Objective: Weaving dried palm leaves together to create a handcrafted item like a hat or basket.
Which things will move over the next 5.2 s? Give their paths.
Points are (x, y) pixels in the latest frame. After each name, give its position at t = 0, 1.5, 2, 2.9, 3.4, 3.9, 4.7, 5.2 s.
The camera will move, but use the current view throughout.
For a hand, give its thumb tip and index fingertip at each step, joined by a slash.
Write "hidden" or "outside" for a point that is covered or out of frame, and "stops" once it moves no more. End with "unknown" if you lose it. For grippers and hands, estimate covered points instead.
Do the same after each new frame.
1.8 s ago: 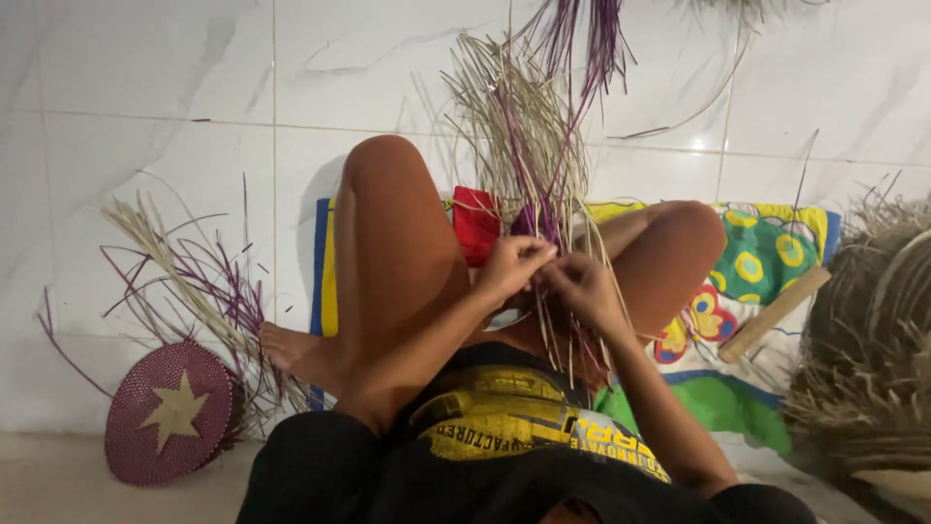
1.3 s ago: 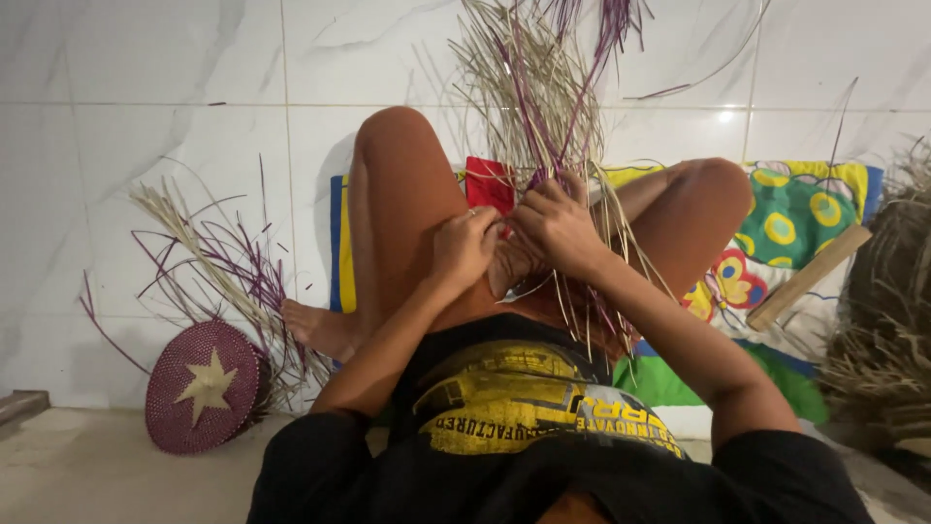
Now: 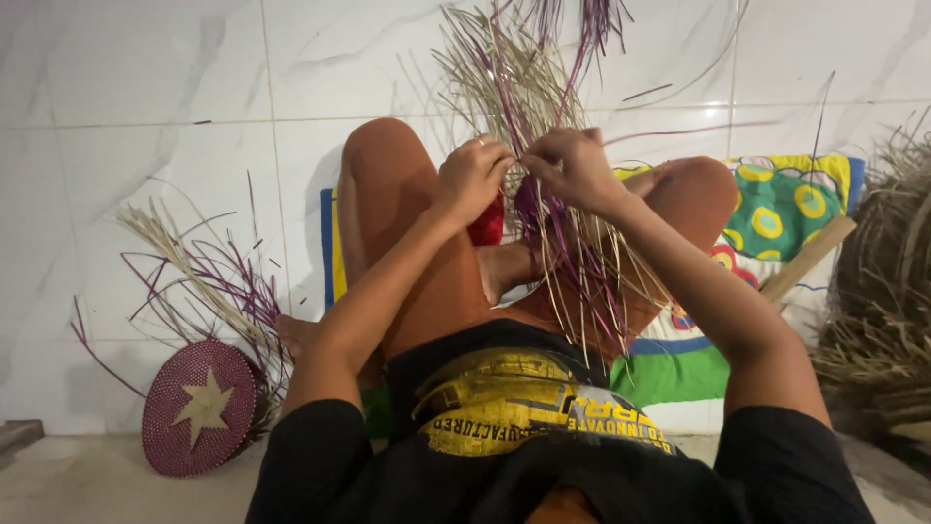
purple palm strip: (618, 138) (558, 143) (526, 100) (557, 152) (584, 157) hidden hidden hidden
left hand: (512, 161)/(510, 162) (529, 160)/(524, 156) (419, 117)/(419, 119) (530, 171)/(519, 173) (531, 173)/(521, 177) (537, 172)/(524, 174) (529, 164)/(516, 173) (531, 168)/(522, 171)
right hand: (526, 164)/(530, 162) (630, 111)/(623, 130) (685, 96)/(684, 95) (541, 168)/(549, 160) (537, 183)/(536, 181) (535, 152)/(535, 162) (511, 246)/(512, 247) (566, 186)/(568, 176)

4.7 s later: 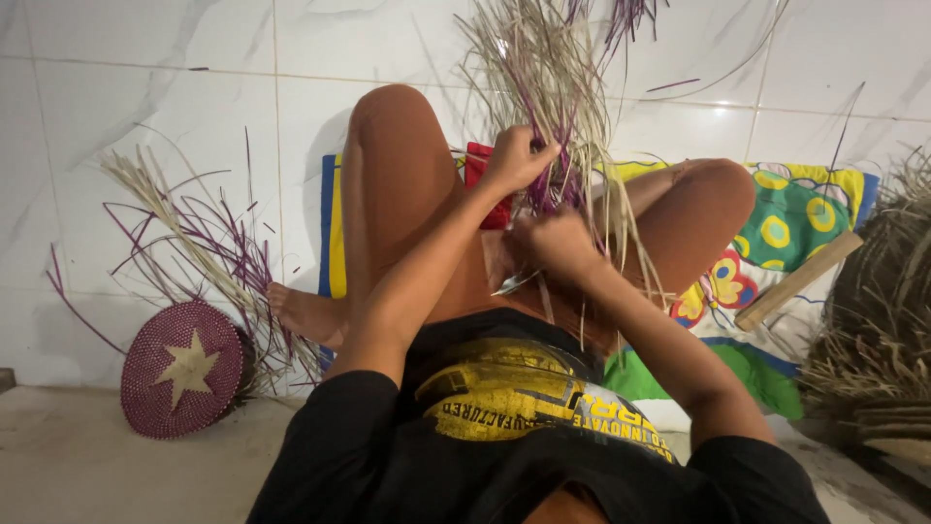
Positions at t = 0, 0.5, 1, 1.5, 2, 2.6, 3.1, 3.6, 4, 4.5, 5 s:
purple palm strip: hidden (582, 258) (582, 258) (582, 258) (582, 256) (680, 174) (759, 109) stops
left hand: (555, 149)/(539, 156) (555, 153)/(544, 154) (555, 154)/(546, 155) (559, 149)/(536, 161) (561, 151)/(550, 157) (559, 161)/(556, 150) (554, 162)/(548, 160) (562, 156)/(555, 155) (562, 152)/(552, 156) (557, 152)/(548, 159) (541, 104)/(520, 152)
right hand: (525, 232)/(526, 234) (594, 177)/(596, 167) (561, 178)/(570, 175) (802, 128)/(799, 122) (589, 264)/(583, 262) (794, 202)/(824, 173) (556, 147)/(564, 140) (563, 197)/(566, 187) (553, 197)/(568, 198) (552, 300)/(560, 297) (638, 55)/(637, 50)

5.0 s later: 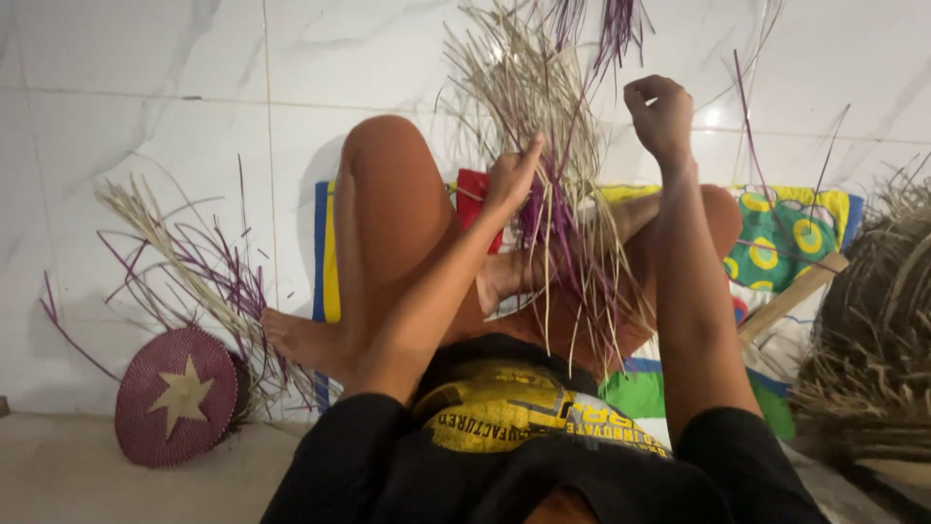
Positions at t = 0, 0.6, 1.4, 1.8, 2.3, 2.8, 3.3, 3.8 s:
purple palm strip: hidden (655, 29) (620, 136) (702, 148) (631, 155) (591, 193) (617, 167) (657, 156)
left hand: (539, 141)/(518, 186) (506, 125)/(508, 132) (553, 170)/(557, 167) (533, 188)/(533, 188) (540, 211)/(535, 220) (573, 186)/(576, 202) (557, 199)/(558, 209) (539, 177)/(544, 170)
right hand: (631, 95)/(630, 90) (629, 69)/(627, 68) (581, 162)/(574, 156) (547, 174)/(555, 177) (726, 105)/(719, 98) (600, 200)/(587, 198) (650, 149)/(653, 147) (662, 192)/(665, 157)

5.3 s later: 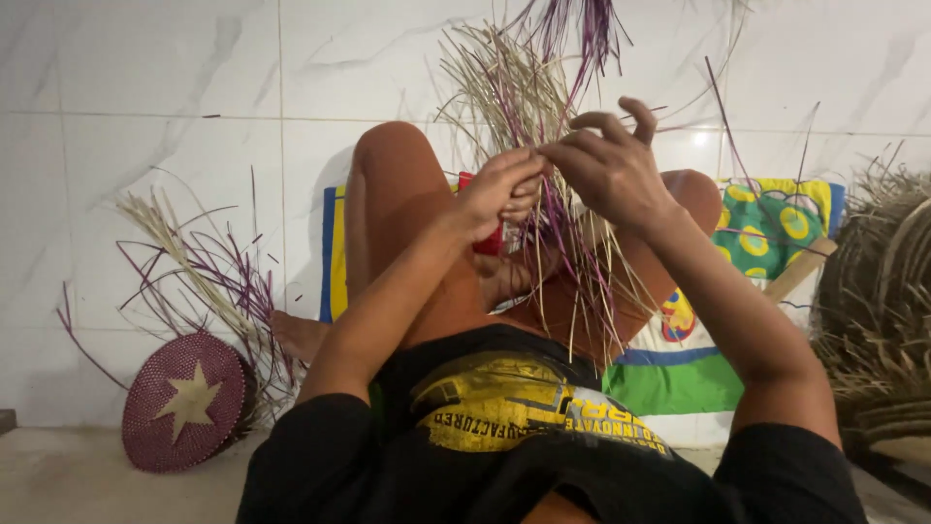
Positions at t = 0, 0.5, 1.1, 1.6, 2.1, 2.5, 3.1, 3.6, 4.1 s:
purple palm strip: (541, 150) (615, 127) (585, 135) (681, 80) (676, 74) stops
purple palm strip: hidden hidden hidden hidden (624, 24) (573, 136) (508, 169) (566, 133) (647, 112)
left hand: (535, 159)/(549, 170) (498, 179)/(501, 195) (499, 140)/(499, 137) (448, 130)/(442, 133) (459, 125)/(458, 126) (562, 134)/(564, 134) (498, 181)/(503, 175) (437, 184)/(444, 181) (469, 121)/(470, 114)
right hand: (551, 152)/(544, 151) (733, 76)/(723, 72) (674, 136)/(676, 142) (682, 108)/(682, 106) (626, 54)/(634, 60) (583, 140)/(575, 145) (510, 172)/(518, 171) (672, 109)/(665, 107) (671, 92)/(665, 86)

